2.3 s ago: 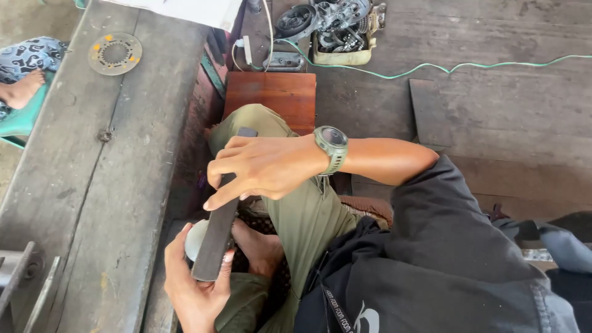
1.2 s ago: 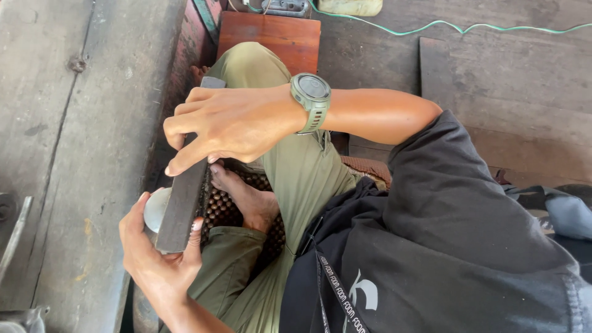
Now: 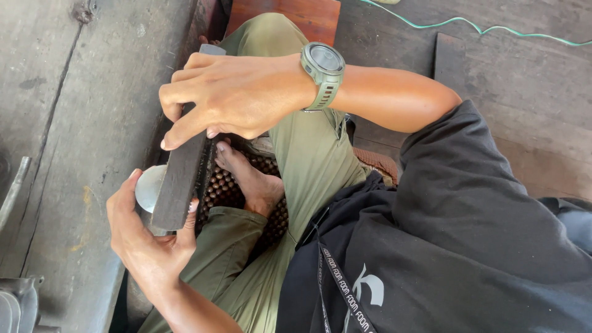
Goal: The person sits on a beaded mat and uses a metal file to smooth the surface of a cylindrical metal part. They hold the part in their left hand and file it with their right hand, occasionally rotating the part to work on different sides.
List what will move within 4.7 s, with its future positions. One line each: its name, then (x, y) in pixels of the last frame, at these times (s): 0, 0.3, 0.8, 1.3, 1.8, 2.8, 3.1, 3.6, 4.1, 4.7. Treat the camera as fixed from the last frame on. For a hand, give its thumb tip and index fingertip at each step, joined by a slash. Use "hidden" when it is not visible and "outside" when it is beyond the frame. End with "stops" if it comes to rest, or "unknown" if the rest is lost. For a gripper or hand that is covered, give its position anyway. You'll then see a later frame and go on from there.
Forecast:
long flat dark file-like brush: (189, 141) (189, 136) (194, 141) (173, 134) (106, 141) (80, 145) (85, 150) (89, 165) (85, 155) (88, 158)
silver metal piston: (155, 191) (154, 190) (160, 189) (142, 186) (81, 212) (86, 207) (88, 207) (86, 207) stops
left hand: (195, 198)/(135, 176) (193, 198)/(133, 175) (195, 197)/(139, 173) (171, 202)/(124, 167) (111, 224)/(50, 198) (125, 207)/(53, 201) (128, 206)/(54, 204) (127, 210)/(51, 203) (123, 206)/(52, 203) (122, 207)/(51, 204)
right hand: (211, 133)/(171, 148) (209, 128)/(174, 145) (221, 128)/(180, 146) (190, 99)/(149, 127) (117, 108)/(72, 138) (99, 133)/(50, 165) (102, 137)/(52, 167) (107, 135)/(52, 189) (104, 127)/(55, 171) (103, 148)/(68, 175)

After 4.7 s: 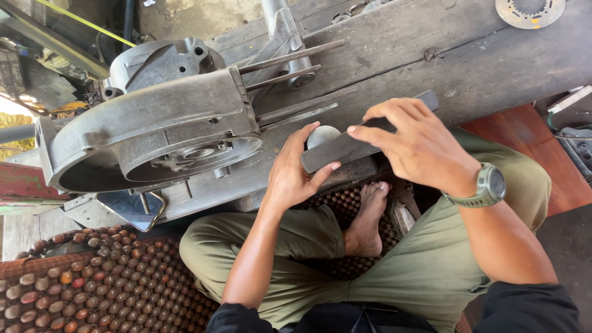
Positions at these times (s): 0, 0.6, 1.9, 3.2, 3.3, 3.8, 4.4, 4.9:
long flat dark file-like brush: (368, 132) (363, 134) (378, 122) (369, 149) (384, 130) (366, 150) (375, 120) (384, 127)
silver metal piston: (324, 142) (323, 138) (322, 143) (320, 158) (321, 165) (326, 167) (321, 168) (317, 167)
left hand: (337, 165)/(316, 126) (333, 163)/(312, 123) (337, 161)/(314, 122) (330, 179)/(316, 138) (327, 175)/(313, 142) (333, 191)/(329, 142) (308, 183)/(318, 134) (303, 181)/(319, 129)
right hand: (379, 135)/(352, 129) (385, 136)/(350, 132) (403, 130)/(363, 118) (401, 142)/(360, 150) (413, 129)/(372, 126) (388, 145)/(359, 145) (393, 122)/(375, 111) (391, 127)/(377, 120)

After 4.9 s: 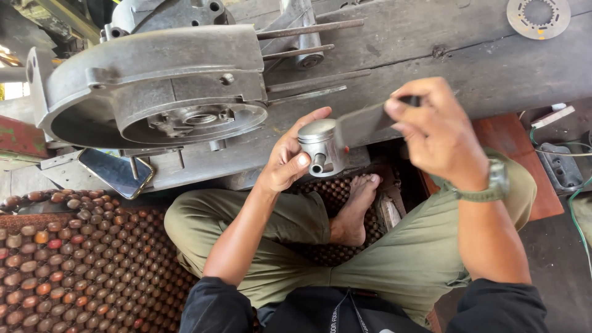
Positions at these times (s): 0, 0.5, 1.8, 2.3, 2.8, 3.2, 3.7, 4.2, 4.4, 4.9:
long flat dark file-like brush: (393, 114) (377, 119) (376, 114) (383, 110) (375, 111) (396, 97) (381, 110) (350, 131) (345, 135) (368, 126)
silver metal piston: (321, 148) (322, 150) (320, 154) (322, 149) (320, 146) (317, 144) (313, 146) (313, 150) (314, 151) (310, 155)
left hand: (307, 159)/(326, 110) (308, 160)/(323, 106) (302, 172)/(320, 106) (302, 159)/(318, 121) (301, 157)/(316, 118) (296, 148)/(319, 114) (271, 158)/(321, 116) (286, 157)/(300, 102) (286, 161)/(304, 108) (280, 154)/(311, 121)
right hand: (400, 116)/(388, 105) (392, 118)/(373, 109) (387, 118)/(375, 110) (393, 111)/(383, 103) (388, 113)/(374, 106) (420, 100)/(403, 88) (398, 109)/(387, 101) (362, 130)/(347, 127) (360, 133)/(341, 128) (382, 126)/(368, 118)

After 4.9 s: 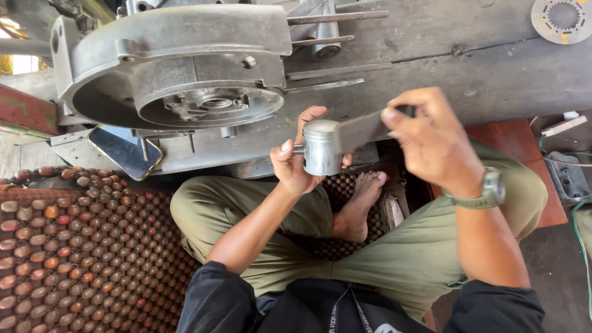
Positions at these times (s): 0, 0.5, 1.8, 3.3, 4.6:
long flat dark file-like brush: (384, 121) (395, 111) (404, 107) (398, 126) (394, 110)
left hand: (292, 144)/(325, 113) (299, 149)/(327, 129) (295, 118)/(340, 103) (278, 138)/(339, 132) (309, 143)/(344, 118)
right hand: (397, 122)/(385, 112) (411, 112)/(403, 102) (412, 115)/(412, 99) (415, 129)/(411, 115) (407, 115)/(407, 100)

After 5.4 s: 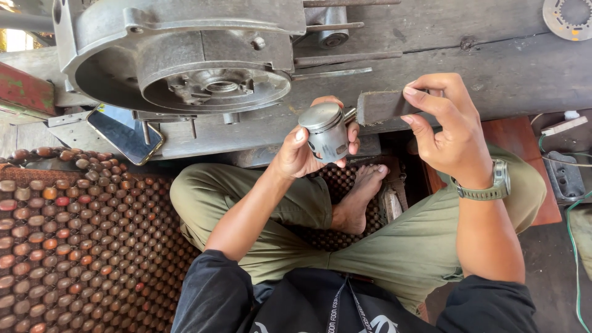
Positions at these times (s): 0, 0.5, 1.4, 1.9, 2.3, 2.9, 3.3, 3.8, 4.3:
long flat dark file-like brush: (396, 105) (404, 97) (402, 98) (379, 109) (398, 93) (399, 95) (378, 104) (406, 95) (405, 105)
silver metal piston: (326, 132) (334, 126) (335, 125) (334, 127) (336, 122) (327, 123) (325, 122) (339, 119) (349, 117)
left hand: (307, 132)/(340, 108) (318, 132)/(351, 103) (322, 130)/(352, 103) (327, 134)/(356, 105) (318, 128)/(355, 97) (320, 128)/(347, 109) (323, 121)/(343, 111) (346, 139)/(342, 97) (361, 141)/(349, 95)
right hand: (413, 109)/(409, 96) (417, 103)/(417, 86) (417, 104)/(415, 88) (388, 116)/(382, 100) (408, 101)/(405, 82) (407, 103)/(403, 83) (394, 107)/(385, 93) (421, 102)/(412, 86) (417, 111)/(393, 97)

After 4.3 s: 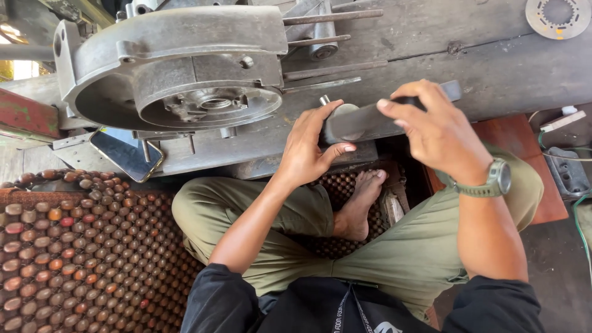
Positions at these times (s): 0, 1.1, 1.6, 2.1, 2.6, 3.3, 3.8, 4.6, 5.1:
long flat dark file-like brush: (394, 111) (400, 101) (403, 100) (394, 100) (380, 114) (381, 111) (412, 96) (391, 102) (404, 100)
silver metal piston: (341, 125) (334, 120) (328, 123) (329, 125) (330, 127) (333, 130) (332, 133) (327, 129) (329, 126)
left hand: (354, 148)/(340, 103) (344, 142)/(331, 97) (342, 139)/(316, 111) (350, 148)/(319, 92) (353, 158)/(325, 102) (357, 154)/(327, 103) (356, 154)/(325, 105) (349, 142)/(316, 104) (358, 145)/(315, 100)
right hand: (407, 115)/(381, 104) (416, 107)/(387, 97) (414, 103)/(395, 89) (410, 105)/(388, 90) (387, 117)/(370, 109) (389, 115)/(373, 103) (435, 95)/(416, 80) (398, 108)/(384, 98) (426, 105)/(399, 88)

